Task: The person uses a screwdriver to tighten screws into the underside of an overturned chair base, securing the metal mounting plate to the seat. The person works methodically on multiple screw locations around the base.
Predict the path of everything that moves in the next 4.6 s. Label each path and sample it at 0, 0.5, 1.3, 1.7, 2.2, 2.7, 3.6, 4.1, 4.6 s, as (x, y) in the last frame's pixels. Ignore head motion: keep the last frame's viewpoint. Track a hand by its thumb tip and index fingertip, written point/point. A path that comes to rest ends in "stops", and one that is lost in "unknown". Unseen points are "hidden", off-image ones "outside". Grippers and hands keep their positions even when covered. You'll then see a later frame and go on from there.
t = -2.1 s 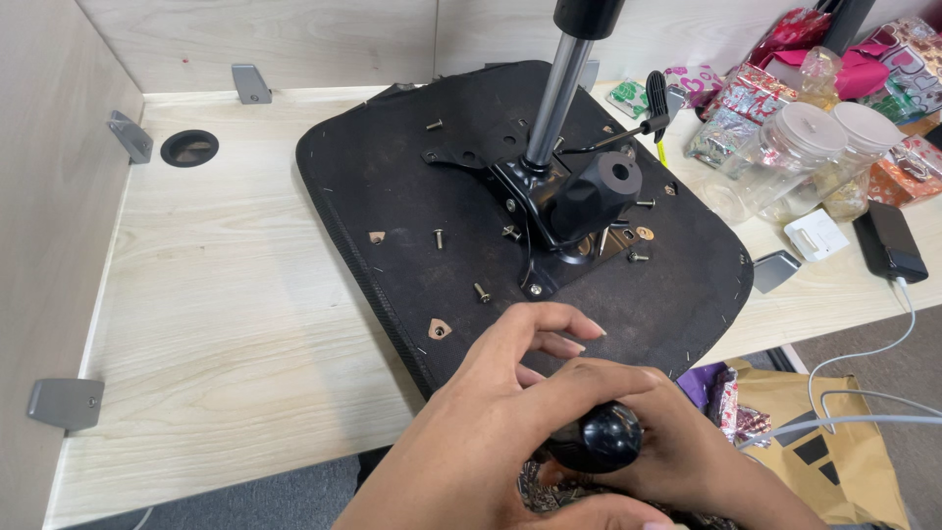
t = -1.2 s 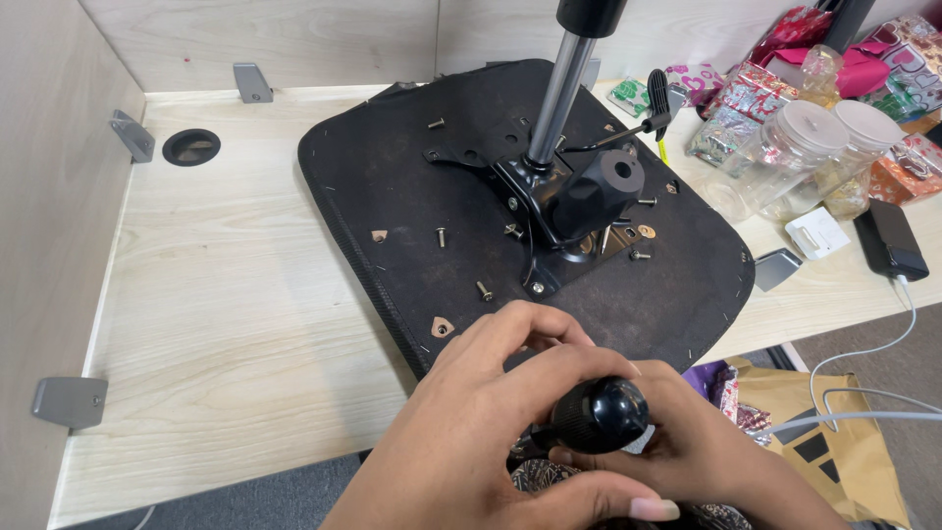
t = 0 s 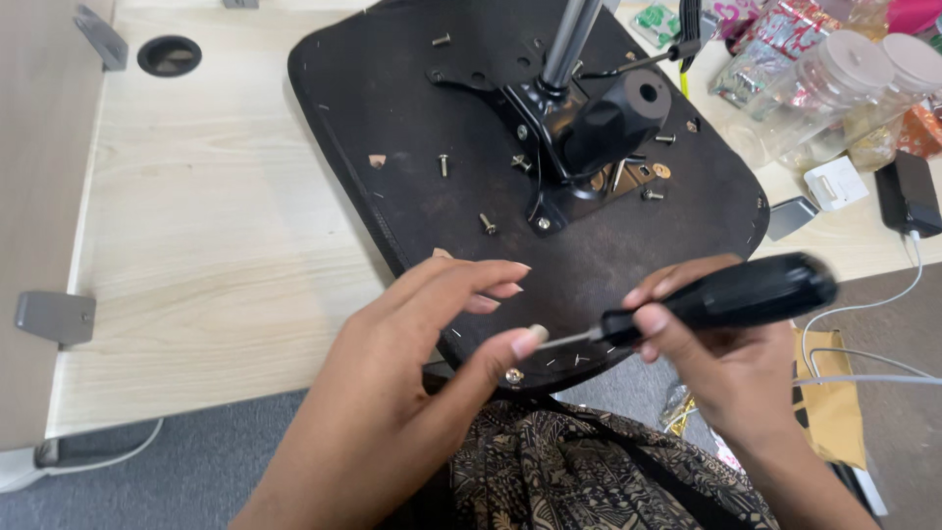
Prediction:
black-handled screwdriver: (689, 306) (690, 327) (677, 338) (652, 347) (669, 356) (658, 348) (645, 303) (636, 296) (617, 258)
left hand: (532, 345)/(519, 277) (494, 402)/(485, 344) (504, 393)/(508, 335) (550, 332)/(578, 282) (773, 329)/(702, 357) (775, 316)/(719, 363) (765, 310)/(681, 343) (738, 321)/(659, 349) (705, 195)/(667, 265)
right hand: (650, 314)/(663, 296) (640, 329)/(661, 307) (616, 345)/(638, 317) (584, 378)/(597, 347) (599, 378)/(615, 343) (605, 401)/(610, 380) (599, 371)/(604, 360) (586, 371)/(570, 372) (592, 339)/(592, 325)

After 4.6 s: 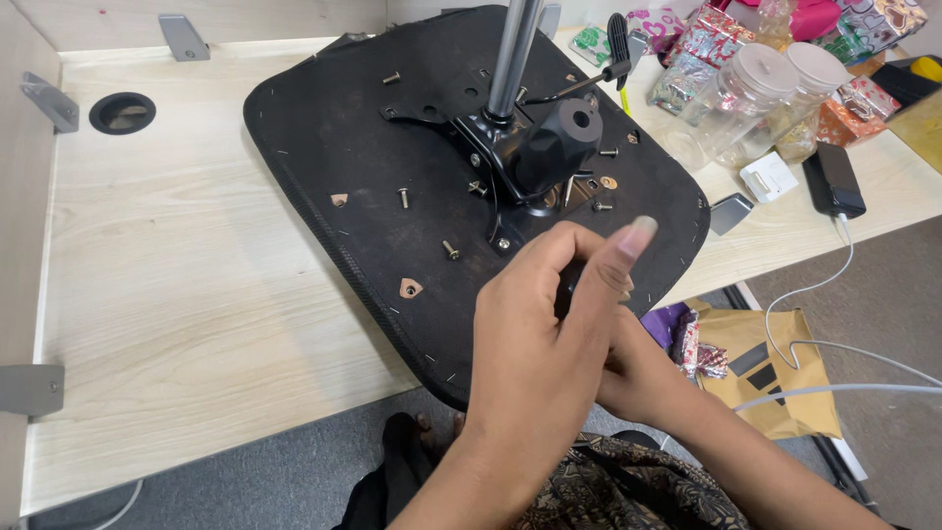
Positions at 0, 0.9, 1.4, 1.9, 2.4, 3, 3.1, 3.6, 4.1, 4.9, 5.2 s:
black-handled screwdriver: (568, 290) (567, 304) (592, 328) (587, 317) (568, 314) (567, 327) (569, 330) (552, 314) (651, 259) (601, 305) (587, 306)
left hand: (625, 238)/(606, 300) (609, 258)/(603, 304) (649, 316)/(617, 334) (649, 270)/(610, 325) (613, 264)/(613, 317) (639, 287)/(622, 373) (610, 272)/(608, 337) (595, 256)/(582, 313) (430, 281)/(431, 281) (455, 276)/(449, 266) (425, 266)/(417, 265)
right hand: (561, 364)/(558, 350) (544, 377)/(526, 328) (565, 386)/(548, 358) (546, 400)/(515, 355) (569, 375)/(563, 336) (558, 387)/(557, 358) (551, 387)/(548, 339) (546, 373)/(552, 351) (645, 246)/(619, 261) (551, 296)/(551, 290) (537, 298)/(537, 293)

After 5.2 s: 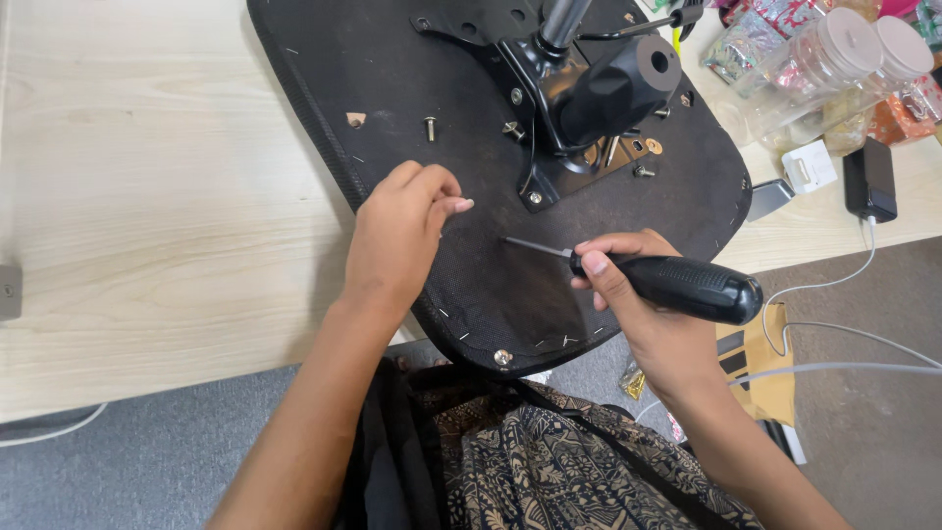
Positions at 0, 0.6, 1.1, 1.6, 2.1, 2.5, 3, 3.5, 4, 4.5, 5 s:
black-handled screwdriver: (642, 277) (614, 285) (597, 242) (575, 197) (576, 176) (557, 169) (504, 109) (499, 118) (513, 130) (507, 137) (498, 124)
silver screw: hidden (427, 238) (425, 226) (423, 213) (424, 209) (420, 212) (423, 214) (424, 177) (431, 168) (430, 177) (425, 156)
left hand: (459, 203)/(449, 200) (431, 247)/(437, 231) (424, 224)/(434, 219) (410, 218)/(422, 191) (420, 221)/(427, 198) (419, 223)/(428, 201) (438, 237)/(428, 216) (486, 201)/(467, 70) (544, 164)/(522, 71) (546, 181)/(504, 84) (513, 156)/(480, 47)
right hand: (588, 260)/(584, 253) (559, 268)/(554, 265) (539, 231)/(535, 232) (507, 201)/(507, 206) (498, 182)/(499, 193) (475, 181)/(483, 192) (471, 168)/(453, 139) (460, 174)/(458, 136) (494, 196)/(480, 168) (505, 202)/(480, 159) (484, 185)/(471, 132)

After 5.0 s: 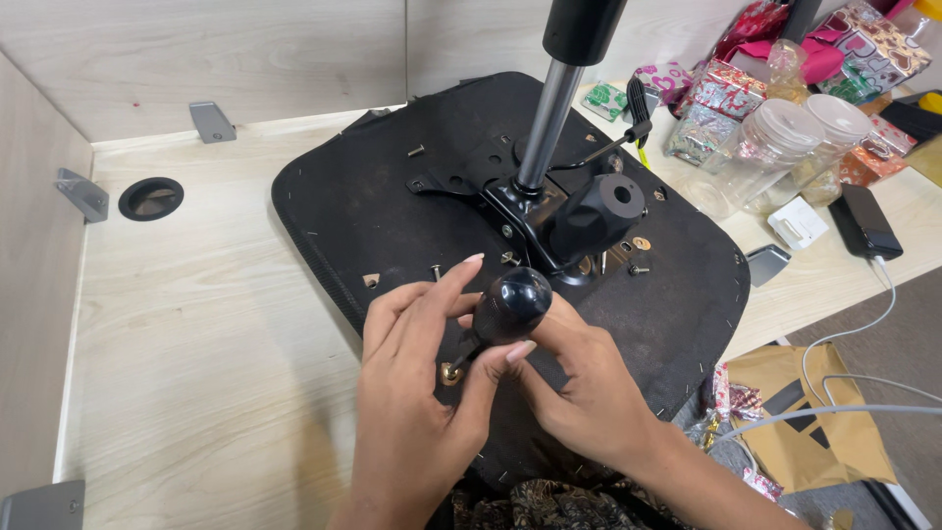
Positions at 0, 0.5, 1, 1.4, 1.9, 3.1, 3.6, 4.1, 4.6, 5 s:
left hand: (520, 346)/(477, 270) (534, 354)/(490, 293) (530, 358)/(475, 295) (515, 348)/(465, 279) (533, 356)/(484, 280) (540, 362)/(494, 283) (531, 357)/(483, 302) (521, 346)/(465, 278) (532, 363)/(473, 302) (525, 350)/(473, 293)
right hand: (500, 361)/(481, 322) (489, 375)/(487, 340) (496, 365)/(485, 326) (502, 362)/(478, 309) (489, 365)/(477, 320) (485, 375)/(479, 337) (490, 372)/(474, 343) (480, 368)/(469, 322) (493, 369)/(474, 330) (486, 376)/(473, 325)

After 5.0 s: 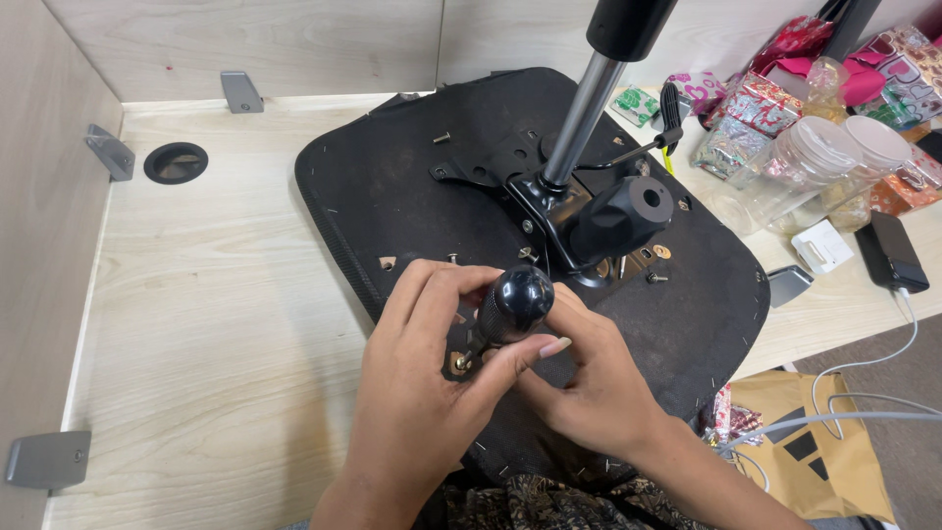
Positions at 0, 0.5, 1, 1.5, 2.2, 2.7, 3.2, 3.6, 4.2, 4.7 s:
black-handled screwdriver: (509, 311) (527, 315) (534, 315) (539, 329) (539, 332) (526, 331) (517, 319) (549, 342) (536, 318) (541, 331)
left hand: (549, 343)/(501, 281) (562, 350)/(516, 283) (568, 346)/(537, 287) (593, 369)/(549, 293) (580, 366)/(537, 296) (577, 367)/(542, 272) (566, 350)/(516, 252) (595, 373)/(567, 297) (567, 350)/(540, 275) (597, 360)/(550, 259)
right hand: (502, 367)/(494, 314) (516, 367)/(498, 317) (512, 384)/(503, 351) (504, 370)/(506, 322) (528, 384)/(514, 355) (504, 365)/(492, 317) (518, 365)/(507, 328) (513, 376)/(517, 331) (524, 369)/(516, 349) (509, 373)/(505, 315)

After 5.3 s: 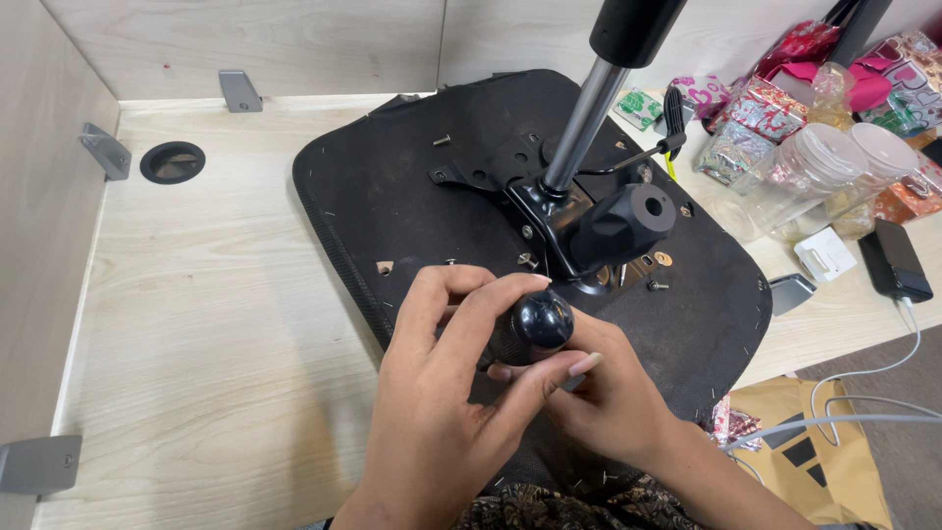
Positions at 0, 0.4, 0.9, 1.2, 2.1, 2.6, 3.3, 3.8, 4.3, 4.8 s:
left hand: (576, 361)/(535, 276) (557, 346)/(521, 275) (564, 341)/(526, 268) (578, 355)/(536, 280) (569, 343)/(529, 272) (574, 344)/(538, 272) (561, 343)/(530, 275) (588, 347)/(538, 288) (570, 333)/(521, 281) (576, 341)/(540, 270)
right hand: (518, 377)/(505, 340) (512, 370)/(497, 322) (522, 373)/(502, 328) (513, 368)/(502, 334) (521, 372)/(504, 332) (510, 382)/(501, 342) (514, 376)/(501, 337) (515, 373)/(508, 344) (513, 369)/(498, 333) (517, 389)/(503, 349)

